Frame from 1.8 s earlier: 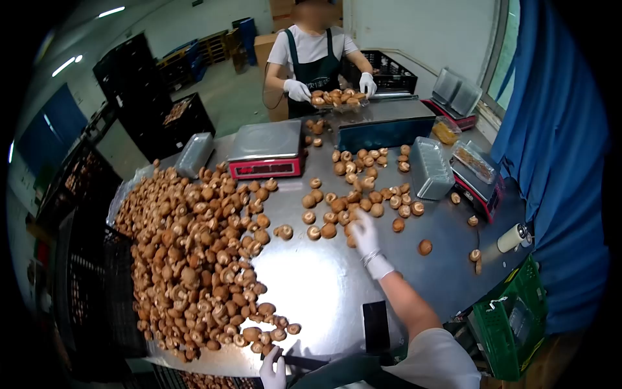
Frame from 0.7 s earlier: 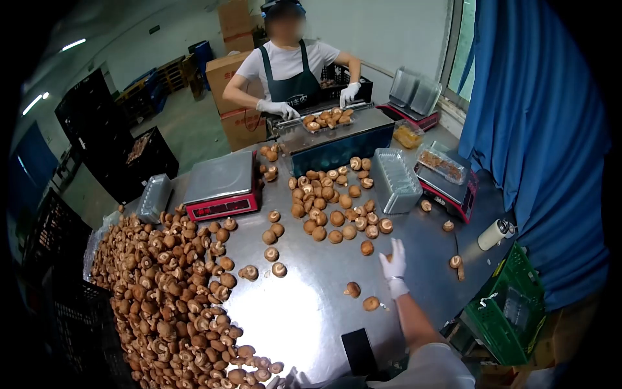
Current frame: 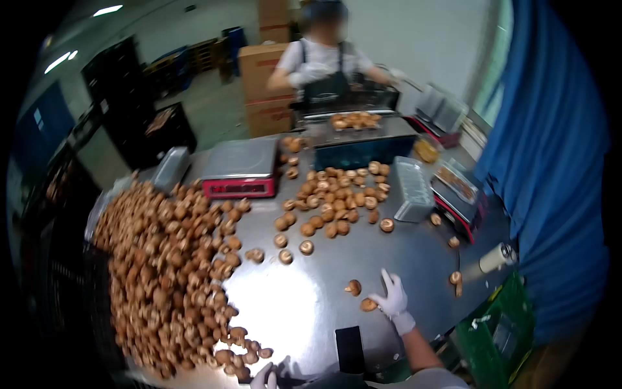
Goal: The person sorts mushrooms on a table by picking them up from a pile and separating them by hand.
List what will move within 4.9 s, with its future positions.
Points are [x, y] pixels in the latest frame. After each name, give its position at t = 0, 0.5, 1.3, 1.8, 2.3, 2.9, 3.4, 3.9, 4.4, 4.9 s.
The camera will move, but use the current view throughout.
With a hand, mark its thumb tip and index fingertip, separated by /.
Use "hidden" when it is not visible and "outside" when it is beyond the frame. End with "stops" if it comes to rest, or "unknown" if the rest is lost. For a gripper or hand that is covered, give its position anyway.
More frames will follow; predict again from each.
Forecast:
handful of brown mushrooms: hidden hidden hidden hidden hidden hidden hidden hidden [175, 357] [191, 370]
left hand: [275, 373]/[271, 363] outside/[283, 386] outside/[272, 388] outside [201, 351]/[181, 341] [209, 381]/[190, 374] [206, 374]/[188, 365] [203, 348]/[186, 335] [185, 360]/[198, 352] [195, 378]/[211, 371]
right hand: [372, 296]/[385, 272] [314, 277]/[320, 255] [229, 354]/[224, 348] [227, 343]/[227, 344] [206, 348]/[189, 326] [217, 358]/[209, 344] [226, 359]/[213, 349] [192, 331]/[186, 314] [173, 350]/[170, 341] [198, 379]/[185, 361]

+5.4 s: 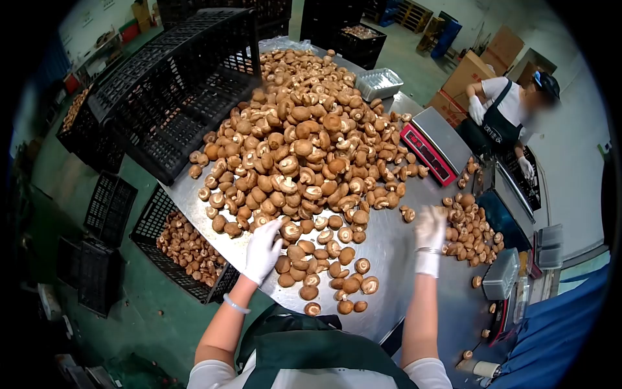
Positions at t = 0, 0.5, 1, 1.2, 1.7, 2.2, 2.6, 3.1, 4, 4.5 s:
brown mushroom: [290, 231] [262, 244] [258, 262] [261, 265] hidden hidden hidden hidden hidden hidden
handful of brown mushrooms: hidden [323, 239] [292, 246] [295, 250] [307, 257] [319, 262] [315, 288] [338, 290] hidden hidden
left hand: [280, 241]/[280, 222] [252, 246]/[268, 243] [264, 274]/[242, 241] [269, 278]/[243, 243] [250, 271]/[245, 257] [269, 259]/[279, 251] [277, 264]/[286, 256] [295, 275]/[300, 259] [273, 278]/[272, 270] [290, 283]/[286, 269]
right hand: [439, 213]/[428, 205] [327, 235]/[321, 227] [289, 255]/[297, 241] [296, 264]/[297, 240] [316, 250]/[313, 240] [318, 254]/[312, 251] [322, 273]/[307, 271] [342, 274]/[322, 263] [358, 283]/[363, 265] [313, 260]/[314, 256]

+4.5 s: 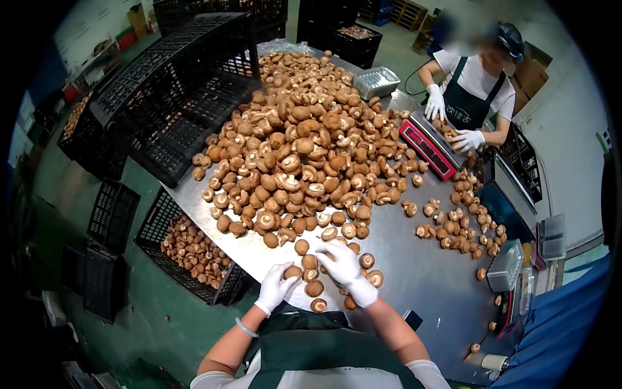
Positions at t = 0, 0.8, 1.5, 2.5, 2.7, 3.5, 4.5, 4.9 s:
brown mushroom: [293, 273] [216, 249] hidden hidden hidden hidden hidden hidden
handful of brown mushrooms: hidden [318, 240] [325, 253] [372, 253] [445, 224] hidden hidden hidden
brown mushroom: hidden hidden hidden hidden hidden [307, 277] [272, 262] [274, 271]
left hand: [296, 280]/[291, 266] [203, 251]/[220, 242] [269, 223]/[268, 212] [326, 276]/[327, 253] [290, 266]/[292, 253] [311, 302]/[318, 285] [270, 264]/[269, 254] [262, 268]/[275, 265]
right hand: [318, 256]/[319, 251] [320, 242]/[312, 228] [327, 247]/[317, 235] [392, 241]/[374, 239] [465, 231]/[454, 217] [343, 286]/[341, 263] [341, 253]/[344, 242] [346, 246]/[344, 235]

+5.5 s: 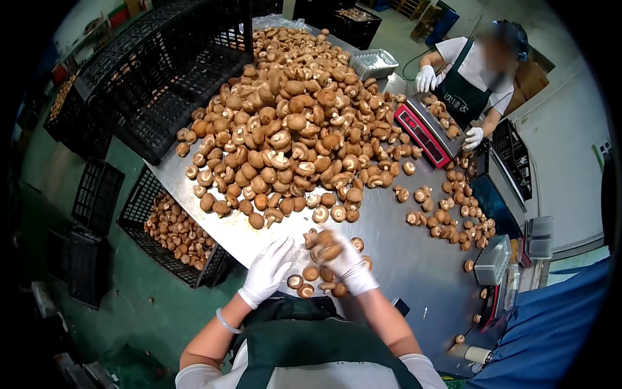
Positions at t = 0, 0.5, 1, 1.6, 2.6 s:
left hand: [290, 264]/[292, 243] [297, 286]/[300, 273] [188, 244]/[171, 226] [285, 243]/[281, 222] [295, 241]/[293, 219]
right hand: [337, 233]/[320, 227] [396, 223]/[385, 219] [356, 253]/[371, 234] [346, 254]/[355, 237] [444, 199]/[445, 197]

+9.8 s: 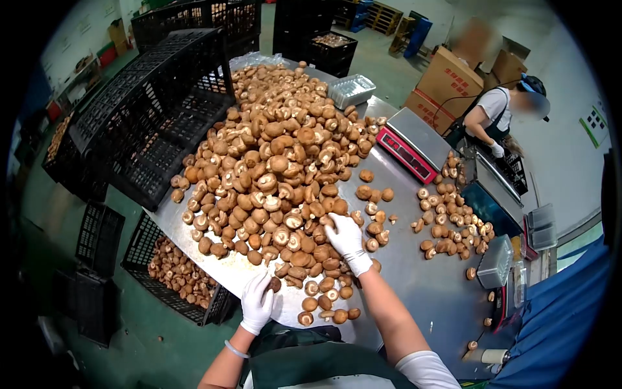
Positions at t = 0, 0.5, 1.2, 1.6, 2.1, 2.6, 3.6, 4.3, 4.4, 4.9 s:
handful of brown mushrooms: [273, 284] [280, 290] [273, 295] [263, 295] hidden hidden hidden hidden hidden hidden
handful of brown mushrooms: hidden hidden hidden hidden hidden hidden [294, 286] [284, 302] [286, 302] hidden
left hand: [272, 292]/[269, 278] [271, 282]/[287, 277] [269, 281]/[282, 277] [245, 280]/[270, 275] [171, 283]/[168, 278] [208, 255]/[204, 238] [223, 256]/[210, 245] [259, 281]/[262, 271] [255, 262]/[254, 251] [514, 171]/[498, 133]
right hand: [328, 228]/[332, 215] [315, 221]/[320, 209] [294, 228]/[292, 212] [265, 295]/[259, 271] [299, 314]/[296, 298] [299, 311]/[297, 297] [308, 269]/[292, 274] [282, 294]/[273, 280] [286, 293]/[275, 281] [303, 289]/[287, 285]

